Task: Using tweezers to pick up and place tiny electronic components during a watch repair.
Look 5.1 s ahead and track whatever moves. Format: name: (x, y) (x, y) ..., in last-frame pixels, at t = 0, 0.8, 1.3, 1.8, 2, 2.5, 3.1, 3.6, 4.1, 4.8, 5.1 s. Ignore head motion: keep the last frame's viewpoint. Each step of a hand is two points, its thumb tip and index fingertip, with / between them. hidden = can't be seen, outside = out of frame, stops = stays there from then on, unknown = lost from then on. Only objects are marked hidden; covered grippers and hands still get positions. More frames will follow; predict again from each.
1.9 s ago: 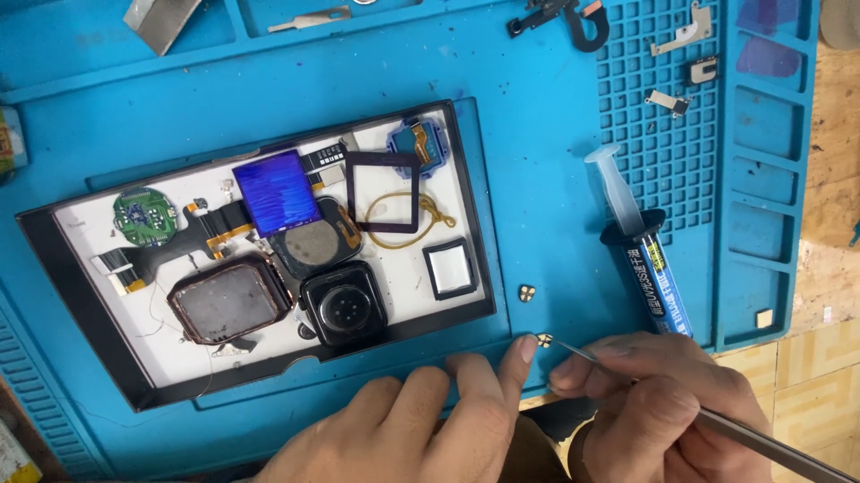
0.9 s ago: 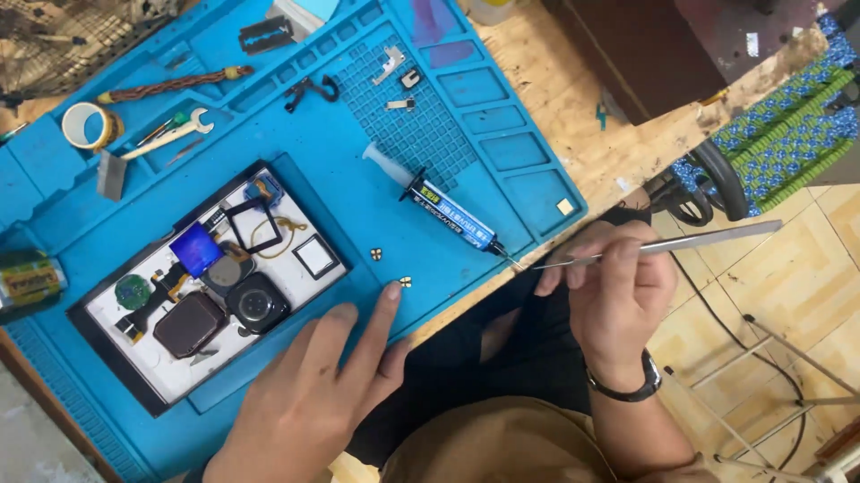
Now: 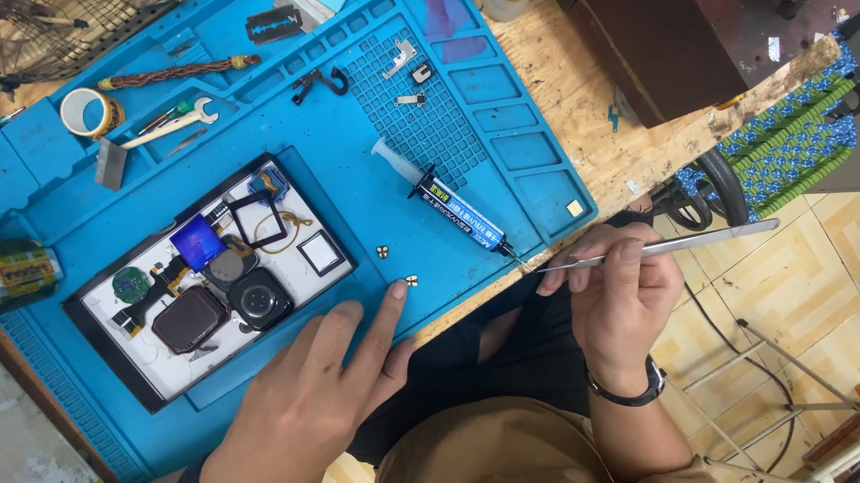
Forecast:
long metal tweezers: (656, 248) (502, 314) (455, 291) (455, 288) stops
left hand: (408, 365)/(402, 297) (375, 333)/(373, 284) (390, 314)/(336, 318) (388, 299)/(337, 319) (388, 301)/(334, 319) (383, 299)/(331, 314) (384, 302)/(334, 319) (388, 305)/(334, 316) stops
right hand: (627, 244)/(585, 259) (477, 282)/(450, 282) (422, 273)/(424, 272) (424, 263)/(425, 272) stops

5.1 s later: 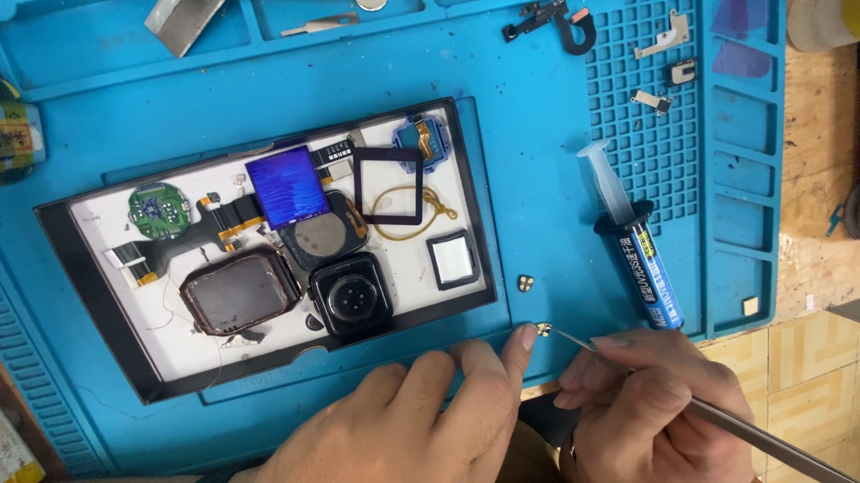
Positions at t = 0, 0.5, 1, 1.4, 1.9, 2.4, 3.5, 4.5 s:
long metal tweezers: (716, 415) (716, 417) (718, 417) (715, 414) outside outside outside (735, 406)
left hand: (541, 375)/(480, 371) (542, 373)/(478, 370) (538, 373)/(481, 367) (538, 379)/(480, 371) (529, 431)/(555, 354) (526, 429)/(567, 357) (531, 420)/(573, 355) (538, 362)/(477, 361)
right hand: (676, 367)/(614, 345) (671, 367)/(610, 344) (675, 369)/(613, 346) (676, 367)/(613, 345) outside outside/(796, 387) outside/(797, 384) (688, 338)/(618, 340)

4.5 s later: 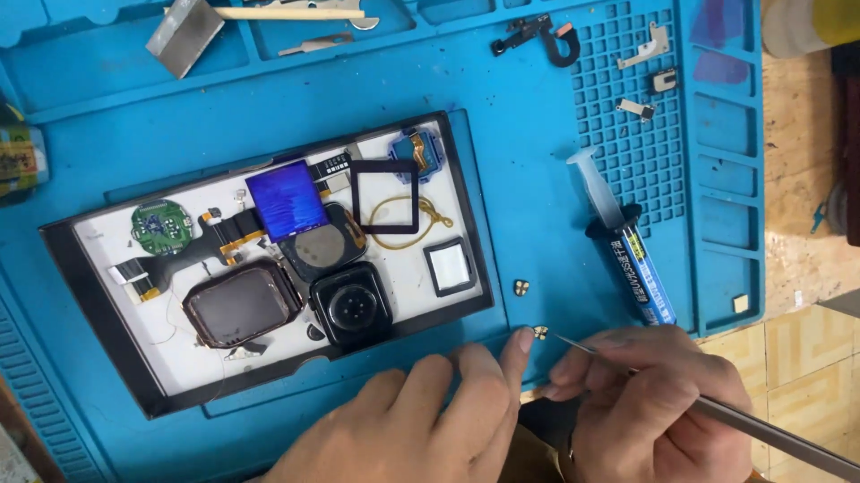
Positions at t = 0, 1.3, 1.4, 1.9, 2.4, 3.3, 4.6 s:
long metal tweezers: (728, 416) (711, 398) stops
left hand: (536, 375)/(475, 376) (535, 347)/(474, 372) (533, 344)/(471, 369) (535, 348)/(474, 373) (535, 345)/(473, 370) (534, 342)/(473, 370) (532, 351)/(470, 373)

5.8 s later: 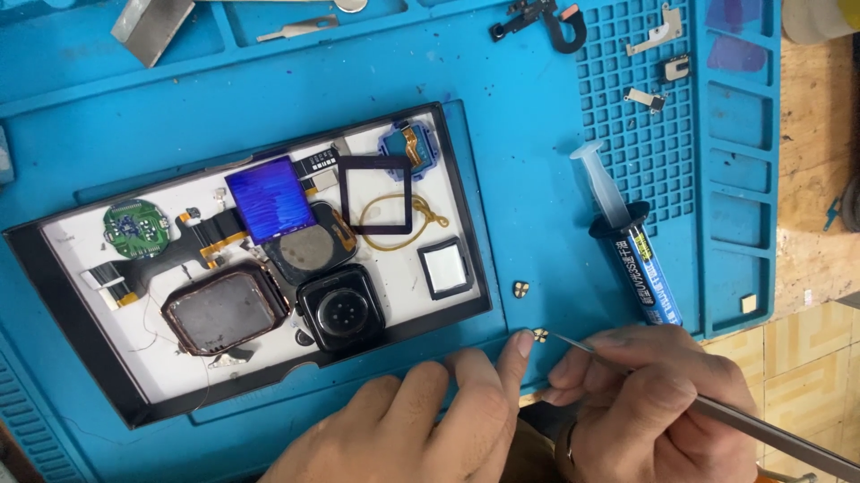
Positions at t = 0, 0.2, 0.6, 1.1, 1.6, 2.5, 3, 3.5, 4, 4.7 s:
long metal tweezers: (728, 416) (727, 414) (730, 419) outside outside outside outside outside (731, 396) (714, 388)
left hand: (537, 367)/(472, 382) (538, 363)/(470, 383) (534, 369)/(465, 386) (534, 444)/(555, 372) (554, 470)/(599, 404) (554, 463)/(598, 393) (555, 460)/(598, 390) (543, 432)/(569, 364) (543, 350)/(476, 371) (534, 342)/(470, 365)
right hand: (681, 351)/(612, 348) (678, 361)/(608, 346) (699, 366)/(620, 352) outside outside outside/(851, 431) outside/(847, 425) outside/(731, 422) (692, 328)/(617, 334) (662, 316)/(605, 326)

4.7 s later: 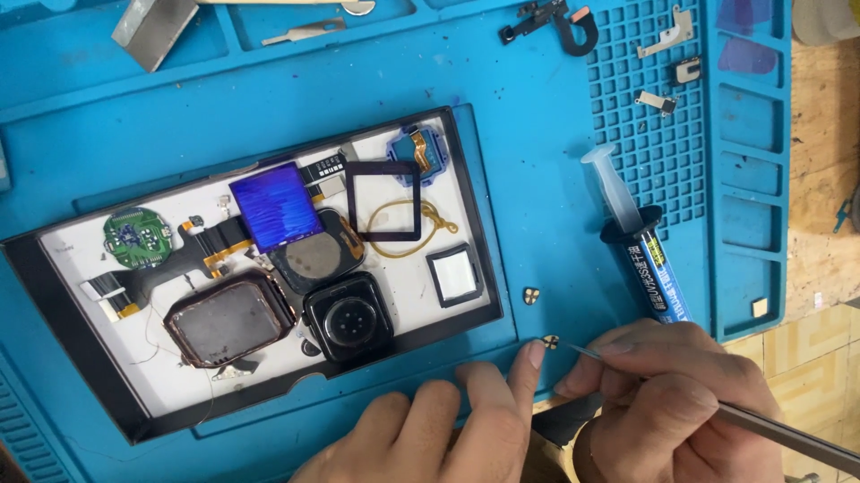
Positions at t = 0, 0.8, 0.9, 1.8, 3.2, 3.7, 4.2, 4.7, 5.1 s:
right hand: (683, 341)/(623, 350) (688, 341)/(621, 349) (698, 343)/(623, 346) (684, 361)/(624, 346) (691, 358)/(622, 350) (698, 355)/(626, 352) (694, 351)/(621, 356) (691, 360)/(622, 352) (688, 359)/(617, 346)

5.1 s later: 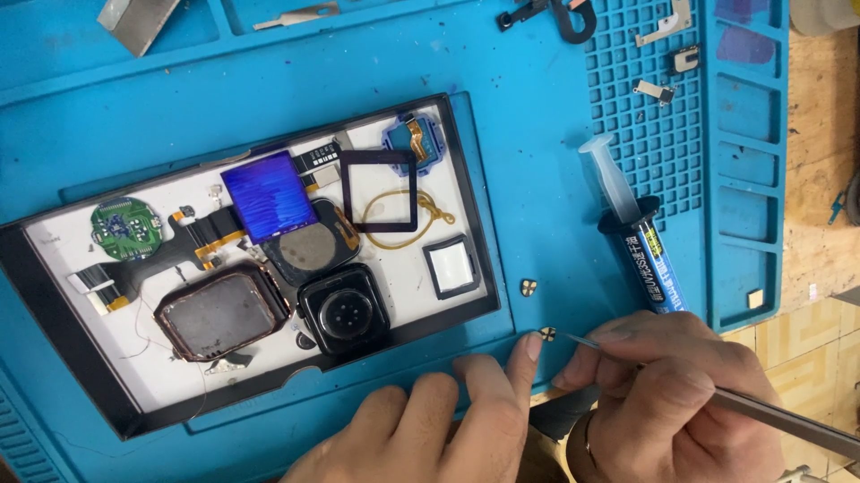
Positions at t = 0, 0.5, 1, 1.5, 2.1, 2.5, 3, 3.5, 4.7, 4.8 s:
long metal tweezers: (739, 404) (742, 405) (745, 405) (745, 405) (747, 410) (746, 409) (745, 410) (747, 411) outside outside
left hand: (547, 360)/(478, 388) (547, 364)/(481, 386) (549, 364)/(481, 386) (550, 360)/(479, 386) (547, 356)/(478, 388) (547, 358)/(478, 387) (548, 359)/(478, 388) (547, 361)/(481, 389) (558, 459)/(583, 368) (559, 458)/(587, 374)
right hand: (689, 349)/(616, 337) (689, 342)/(615, 342) (694, 349)/(622, 339) (694, 352)/(623, 338) (696, 353)/(620, 340) (691, 355)/(617, 341) (694, 358)/(623, 343) (694, 349)/(622, 346) outside outside

